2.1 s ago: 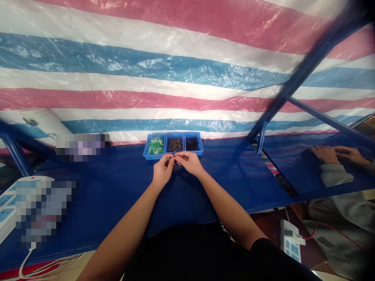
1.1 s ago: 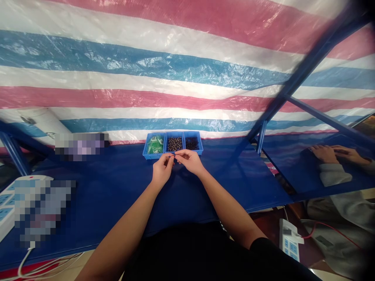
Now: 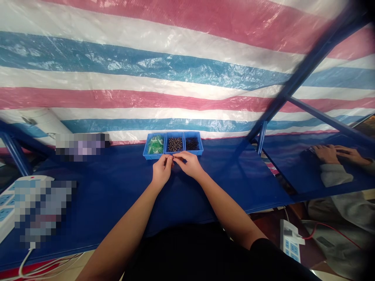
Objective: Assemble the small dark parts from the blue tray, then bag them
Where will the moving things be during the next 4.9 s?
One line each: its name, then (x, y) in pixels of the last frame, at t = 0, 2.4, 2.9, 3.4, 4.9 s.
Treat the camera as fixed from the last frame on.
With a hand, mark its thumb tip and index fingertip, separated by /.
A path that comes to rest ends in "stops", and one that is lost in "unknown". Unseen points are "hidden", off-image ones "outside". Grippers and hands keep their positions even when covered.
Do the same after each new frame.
left hand: (172, 159)/(173, 160) (175, 164)/(179, 162) (174, 165)/(179, 160) (174, 167)/(180, 161) (177, 163)/(179, 153)

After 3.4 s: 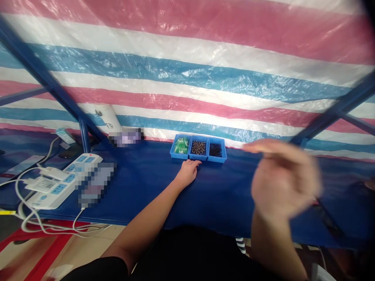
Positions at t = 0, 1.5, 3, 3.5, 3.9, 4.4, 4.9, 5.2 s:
left hand: (195, 168)/(202, 164) (199, 165)/(202, 155) (199, 163)/(199, 153) (197, 162)/(199, 153) (199, 163)/(200, 155) (199, 164)/(201, 157) (200, 163)/(201, 162) (200, 163)/(201, 161)
right hand: (250, 165)/(246, 146) (201, 163)/(201, 159) (202, 161)/(200, 160) (201, 163)/(199, 160) (203, 161)/(200, 161) stops

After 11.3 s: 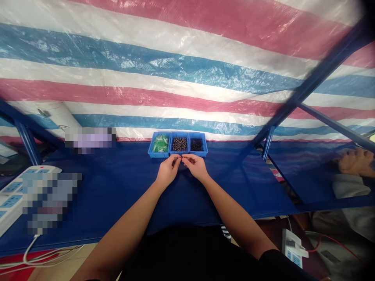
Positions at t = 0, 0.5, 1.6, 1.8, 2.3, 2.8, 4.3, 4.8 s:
left hand: (180, 160)/(181, 159) (180, 160)/(181, 160) (170, 157)/(170, 156) (171, 158)/(172, 156) (181, 163)/(183, 157) (181, 161)/(181, 159) stops
right hand: (184, 159)/(182, 156) (183, 161)/(181, 157) (176, 164)/(176, 164) (180, 164)/(180, 166) (182, 160)/(185, 156) (183, 158)/(182, 157) stops

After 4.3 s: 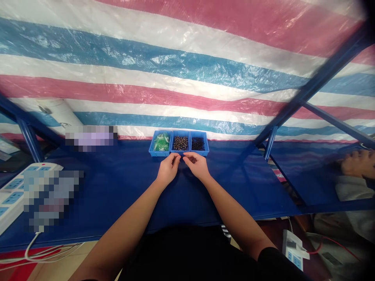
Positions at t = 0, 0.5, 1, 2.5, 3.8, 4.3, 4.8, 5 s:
small black part: (182, 155) (183, 156) (183, 155) (183, 155) (183, 155) (192, 149) (198, 147) (192, 150)
left hand: (180, 158)/(180, 158) (181, 158)/(182, 158) (180, 158)/(181, 158) (181, 159)/(181, 155) (181, 158)/(181, 157) (180, 158)/(181, 157) (170, 153)/(170, 151) (163, 153)/(163, 153)
right hand: (185, 158)/(184, 154) (186, 158)/(184, 155) (186, 158)/(184, 155) (186, 158)/(184, 154) (186, 158)/(184, 154) (195, 151)/(194, 149) (201, 148)/(199, 146) (194, 152)/(192, 151)

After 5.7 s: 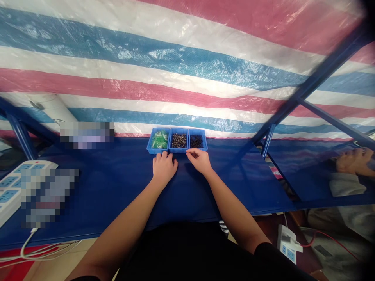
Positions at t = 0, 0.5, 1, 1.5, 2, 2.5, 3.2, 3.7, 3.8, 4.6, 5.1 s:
small black part: (186, 152) (185, 153) (184, 154) (183, 156) (178, 157) (182, 155) stops
left hand: (176, 160)/(174, 157) (178, 162)/(179, 161) (181, 161)/(183, 159) (182, 159)/(181, 159) (181, 158)/(177, 152) (180, 157)/(181, 154) stops
right hand: (189, 154)/(186, 153) (188, 155)/(185, 153) (187, 156)/(184, 154) (185, 158)/(182, 155) (181, 162)/(177, 156) (185, 155)/(184, 153) stops

